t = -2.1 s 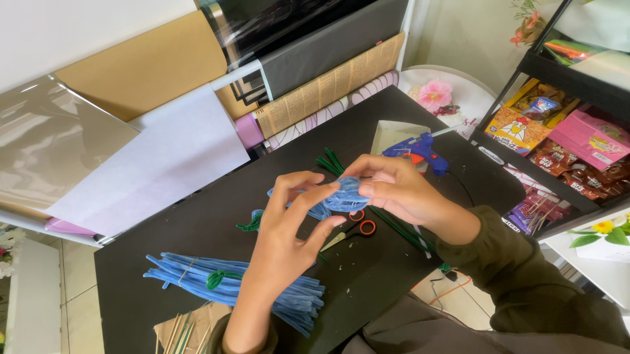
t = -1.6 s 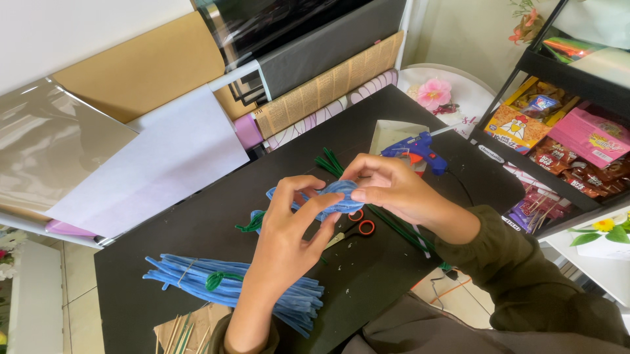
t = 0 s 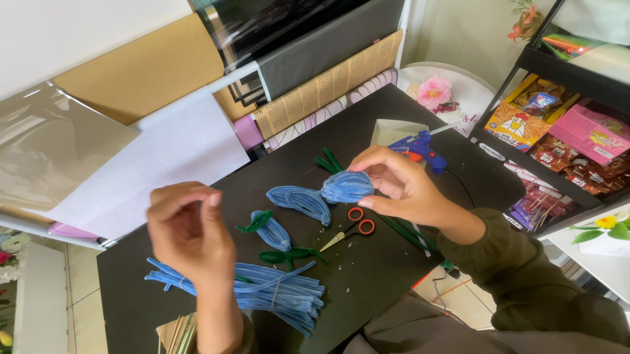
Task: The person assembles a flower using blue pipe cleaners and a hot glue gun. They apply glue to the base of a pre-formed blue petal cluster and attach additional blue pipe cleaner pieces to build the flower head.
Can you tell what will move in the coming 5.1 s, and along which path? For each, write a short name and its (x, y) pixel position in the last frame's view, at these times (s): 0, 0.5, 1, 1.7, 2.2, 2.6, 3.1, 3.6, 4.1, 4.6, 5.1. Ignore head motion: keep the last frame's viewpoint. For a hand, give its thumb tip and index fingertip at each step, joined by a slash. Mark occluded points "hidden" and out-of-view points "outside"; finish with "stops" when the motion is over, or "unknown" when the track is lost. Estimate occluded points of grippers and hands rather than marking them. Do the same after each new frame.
blue pipe cleaner flower bud: (348, 187) (350, 186) (348, 182) (332, 195) (315, 189) (280, 181) (256, 186) (271, 207) (263, 185) (258, 183) (255, 183)
left hand: (213, 187)/(203, 195) (153, 190)/(179, 210) (345, 208)/(328, 179) (331, 205)/(327, 185) (315, 202)/(314, 191) (279, 193)/(272, 180) (256, 195)/(241, 182) (271, 217)/(258, 210) (263, 196)/(247, 188) (253, 190)/(244, 181) (249, 190)/(240, 181)
right hand: (360, 201)/(352, 171) (365, 201)/(355, 171) (358, 206)/(358, 165) (363, 202)/(353, 186) (385, 174)/(382, 187) (366, 172)/(378, 186) (322, 200)/(326, 200) (318, 173)/(334, 190) (316, 157)/(323, 169) (320, 152)/(323, 160) (310, 160)/(320, 156)

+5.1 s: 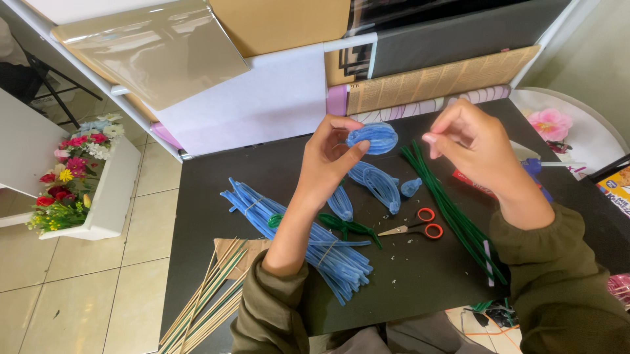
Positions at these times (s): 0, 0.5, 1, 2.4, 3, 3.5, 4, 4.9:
blue pipe cleaner flower bud: (373, 139) (372, 139) (370, 138) (395, 145) (397, 145) (394, 150) (403, 154) (407, 158)
left hand: (365, 143)/(360, 132) (366, 144)/(360, 127) (365, 143)/(359, 126) (389, 161)/(384, 133) (384, 156)/(398, 144) (384, 160)/(395, 147) (408, 170)/(411, 144) (395, 171)/(405, 133)
right hand: (428, 138)/(441, 137) (432, 134)/(433, 155) (425, 136)/(427, 151) (409, 154)/(411, 138) (415, 153)/(416, 151) (418, 160)/(415, 160) (408, 166)/(415, 138) (423, 165)/(404, 148)

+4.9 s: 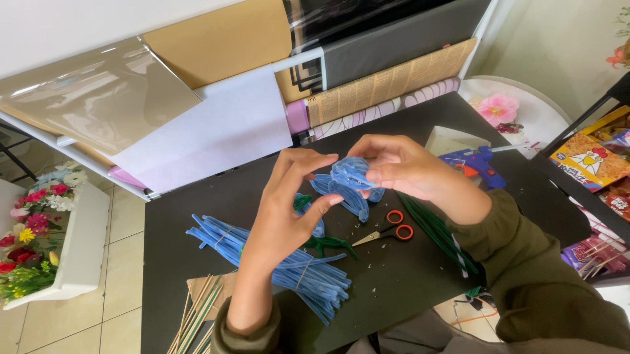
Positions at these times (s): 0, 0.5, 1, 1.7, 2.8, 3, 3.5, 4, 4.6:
blue pipe cleaner flower bud: (354, 174) (352, 182) (350, 182) (346, 173) (339, 173) (338, 173) (339, 171) (344, 173) (337, 164)
left hand: (338, 193)/(337, 156) (345, 191)/(356, 179) (345, 187)/(350, 186) (338, 182)/(343, 171) (335, 180)/(339, 163) (336, 181)/(341, 168) (334, 184)/(333, 160) (340, 184)/(341, 162) (325, 172)/(317, 148)
right hand: (369, 179)/(351, 164) (364, 189)/(352, 175) (364, 189)/(346, 170) (364, 188)/(354, 161) (369, 170)/(362, 162) (374, 164)/(381, 159) (380, 153)/(378, 161) (369, 175)/(358, 157) (373, 173)/(359, 147)

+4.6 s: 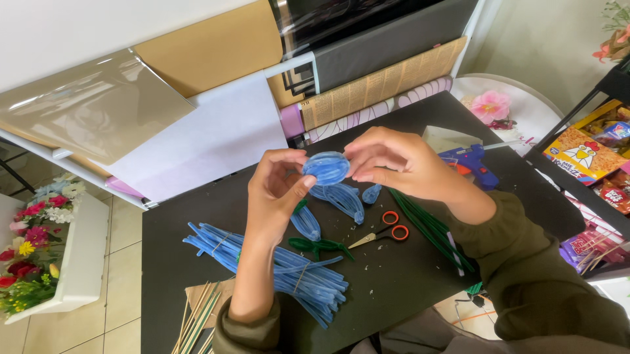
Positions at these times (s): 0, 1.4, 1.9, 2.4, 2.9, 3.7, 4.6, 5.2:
blue pipe cleaner flower bud: (326, 168) (332, 181) (335, 184) (333, 179) (330, 178) (333, 180) (334, 177) (335, 176)
left hand: (315, 176)/(306, 153) (338, 192)/(332, 173) (337, 190)/(334, 174) (340, 184)/(334, 172) (330, 171)/(326, 167) (336, 181)/(326, 160) (337, 189)/(324, 160) (339, 190)/(327, 161)
right hand: (361, 175)/(346, 151) (353, 174)/(337, 166) (352, 182)/(345, 173) (350, 179)/(341, 169) (349, 179)/(332, 157) (346, 184)/(330, 161) (348, 184)/(330, 155) (353, 185)/(336, 137)

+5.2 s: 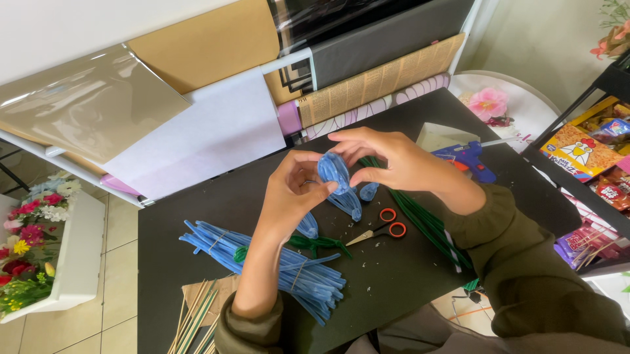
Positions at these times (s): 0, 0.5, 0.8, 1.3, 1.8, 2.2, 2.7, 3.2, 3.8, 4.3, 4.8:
blue pipe cleaner flower bud: (334, 172) (334, 170) (332, 166) (330, 176) (331, 179) (337, 180) (328, 160) (317, 167) (301, 171) (315, 169) (317, 178)
left hand: (338, 186)/(326, 157) (335, 186)/(323, 151) (322, 177)/(328, 158) (315, 181)/(339, 191) (317, 184)/(334, 195) (326, 187)/(340, 198) (328, 176)/(317, 147) (315, 178)/(308, 146) (293, 173)/(307, 149) (295, 171)/(310, 152) (304, 171)/(312, 161)
right hand: (351, 181)/(334, 133) (349, 180)/(336, 138) (347, 177)/(336, 153) (347, 193)/(341, 172) (341, 200)/(337, 184) (349, 198)/(343, 178) (344, 170)/(332, 142) (338, 164)/(322, 143) (325, 171)/(310, 150) (321, 176)/(307, 156) (326, 181)/(312, 165)

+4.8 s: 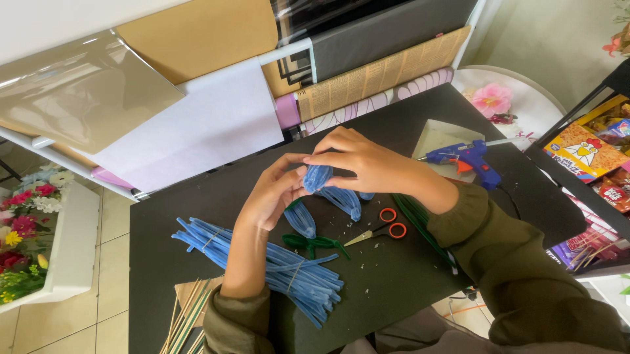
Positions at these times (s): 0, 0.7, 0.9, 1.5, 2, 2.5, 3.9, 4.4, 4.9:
blue pipe cleaner flower bud: (317, 177) (314, 167) (313, 165) (301, 182) (307, 192) (310, 189) (329, 211) (318, 208) (318, 208)
left hand: (303, 170)/(312, 159) (319, 176)/(308, 157) (313, 177)/(302, 151) (293, 185)/(293, 178) (286, 189)/(294, 189) (312, 213)/(297, 189) (276, 200)/(279, 190) (275, 205)/(275, 195) (287, 216)/(280, 197)
right hand: (326, 181)/(311, 164) (319, 173)/(307, 159) (317, 178)/(308, 158) (317, 192)/(297, 168) (318, 194)/(305, 180) (321, 185)/(310, 180) (338, 215)/(324, 215) (335, 187)/(320, 174) (347, 178)/(343, 175)

